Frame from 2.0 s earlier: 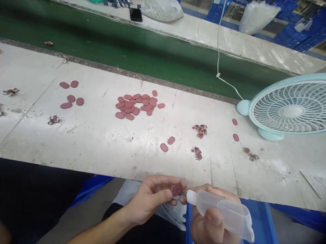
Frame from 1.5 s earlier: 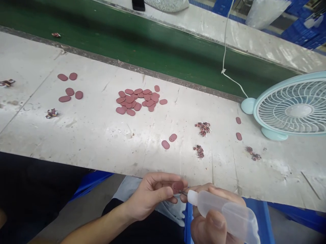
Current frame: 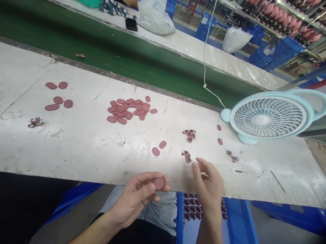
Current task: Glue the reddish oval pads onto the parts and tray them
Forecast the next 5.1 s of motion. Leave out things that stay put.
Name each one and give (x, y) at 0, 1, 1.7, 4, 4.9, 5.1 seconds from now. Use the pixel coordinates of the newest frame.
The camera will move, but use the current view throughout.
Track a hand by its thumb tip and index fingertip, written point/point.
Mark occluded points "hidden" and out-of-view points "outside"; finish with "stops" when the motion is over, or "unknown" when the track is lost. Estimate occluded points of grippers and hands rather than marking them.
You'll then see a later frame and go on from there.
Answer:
reddish oval pad: (156, 151) (156, 151) (156, 151) (143, 165) hidden hidden
small maroon and metal part: (185, 154) (173, 190) (170, 188) hidden hidden hidden
small maroon and metal part: (80, 56) (80, 56) (80, 56) (80, 56) (159, 81) (162, 82)
left hand: (155, 184)/(161, 176) (161, 195)/(164, 182) (163, 193)/(163, 196) (143, 165)/(145, 160) (147, 168)/(149, 159) (146, 167)/(148, 159)
right hand: (198, 167)/(200, 161) (172, 196)/(171, 187) (169, 194)/(167, 185) (206, 224)/(201, 217) (157, 86)/(159, 84) (160, 88)/(163, 85)

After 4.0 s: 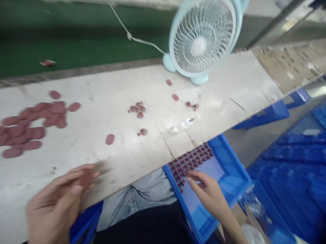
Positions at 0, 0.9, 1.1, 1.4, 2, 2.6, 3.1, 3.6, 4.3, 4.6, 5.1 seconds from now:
translucent glue bottle: (177, 127) (177, 127) (177, 127) (177, 127) (177, 127) (129, 161) (108, 175) (75, 206) (33, 222) (5, 234) hidden
reddish oval pad: (85, 180) hidden hidden hidden hidden (80, 188) (75, 203) (83, 201) (79, 201) (77, 203) (72, 205)
small maroon and metal part: (48, 63) (49, 62) (59, 63) (98, 83) hidden hidden hidden hidden hidden hidden hidden
left hand: (84, 179)/(84, 173) (78, 185)/(86, 170) (82, 183)/(85, 170) (73, 184)/(81, 173) (69, 187)/(79, 176) (92, 186)/(99, 170) (102, 204)/(101, 181) (106, 196)/(108, 178) (104, 197)/(108, 179) (104, 198)/(107, 180) (102, 198)/(100, 181)
right hand: (189, 179)/(186, 175) (55, 72)/(58, 65) (63, 71)/(67, 66) (97, 90)/(103, 89) (193, 131)/(170, 122) (130, 159)/(126, 153) (123, 170)/(124, 161) (110, 187)/(120, 171) (113, 185)/(119, 174) (105, 192)/(116, 172) (110, 193)/(120, 175)

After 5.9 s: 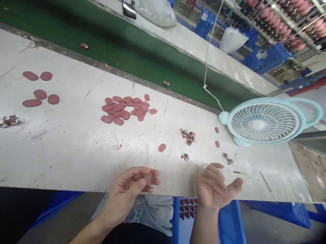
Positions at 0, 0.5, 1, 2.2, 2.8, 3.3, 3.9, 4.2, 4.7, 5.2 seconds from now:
reddish oval pad: (149, 179) (147, 165) (146, 165) (140, 162) (139, 162) (139, 162) (146, 182) (147, 184) (150, 188) (152, 191)
small maroon and metal part: (166, 83) (175, 84) (176, 95) hidden hidden hidden hidden hidden hidden hidden
small maroon and metal part: (84, 46) (84, 46) (84, 46) (84, 46) (135, 47) (151, 184) (151, 180) (152, 183) (155, 185) (157, 188)
left hand: (145, 178)/(150, 173) (146, 166)/(150, 160) (143, 166)/(148, 160) (137, 162)/(140, 157) (140, 161)/(145, 156) (137, 164)/(142, 156) (144, 187)/(146, 174) (146, 189)/(144, 189) (147, 196)/(148, 195) (150, 200)/(151, 199)
right hand: (241, 180)/(225, 169) (172, 87)/(175, 85) (170, 97)/(172, 95) (186, 100)/(181, 101) (134, 59)/(140, 58) (150, 186)/(148, 178) (150, 181)/(149, 177) (151, 182)/(150, 179) (153, 187)/(151, 183) (156, 190)/(154, 187)

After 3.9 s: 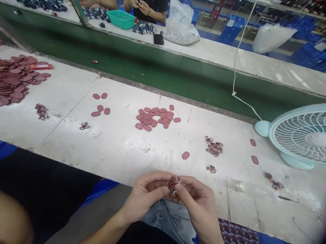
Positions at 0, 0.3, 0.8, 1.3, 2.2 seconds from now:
reddish oval pad: (171, 185) (172, 188) (175, 192) (178, 195) (179, 197)
small maroon and metal part: (176, 184) (177, 187) (180, 191) (182, 194) (185, 196)
left hand: (169, 190)/(172, 177) (172, 193)/(170, 191) (173, 200)/(173, 198) (175, 203)/(177, 202) (177, 201)/(178, 200)
right hand: (176, 185)/(174, 182) (177, 186)/(175, 183) (179, 191)/(176, 188) (182, 195)/(180, 192) (184, 197)/(183, 194)

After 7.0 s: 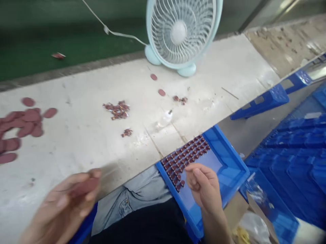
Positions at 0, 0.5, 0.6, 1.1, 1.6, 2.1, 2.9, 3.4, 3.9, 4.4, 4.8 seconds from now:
translucent glue bottle: (165, 120) (162, 121) (157, 126) (137, 116) (137, 116) (137, 116) (116, 175) (116, 191) (105, 198) (84, 210) (127, 130)
reddish oval pad: hidden (95, 185) (90, 183) (62, 179) (64, 183) (64, 182) (96, 192) (100, 195) (99, 194) (97, 195) (89, 195)
small maroon and metal part: (59, 56) (59, 56) (59, 56) (59, 56) (83, 50) hidden hidden hidden hidden hidden hidden
right hand: (194, 165)/(184, 167) (163, 113)/(151, 112) (159, 116)/(148, 115) (47, 90)/(58, 95) (66, 43)/(74, 38) (108, 121)/(108, 122) (118, 173)/(119, 164) (111, 195)/(120, 172) unknown

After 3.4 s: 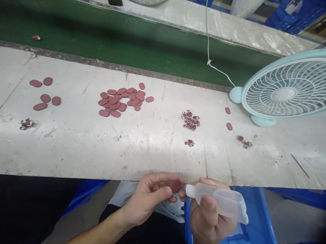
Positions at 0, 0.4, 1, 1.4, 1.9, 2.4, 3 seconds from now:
translucent glue bottle: (220, 201) (221, 203) (224, 206) (233, 155) stops
reddish oval pad: (176, 186) (175, 184) (175, 185) (170, 181) (164, 176) (169, 184) (175, 187)
small maroon and metal part: (190, 143) (190, 143) (190, 143) (190, 143) (189, 142) (176, 184) (179, 185)
left hand: (174, 189)/(179, 178) (173, 188)/(177, 177) (173, 187)/(178, 177) (168, 182)/(173, 173) (161, 176)/(166, 169) (167, 187)/(167, 177) (173, 190)/(172, 193)

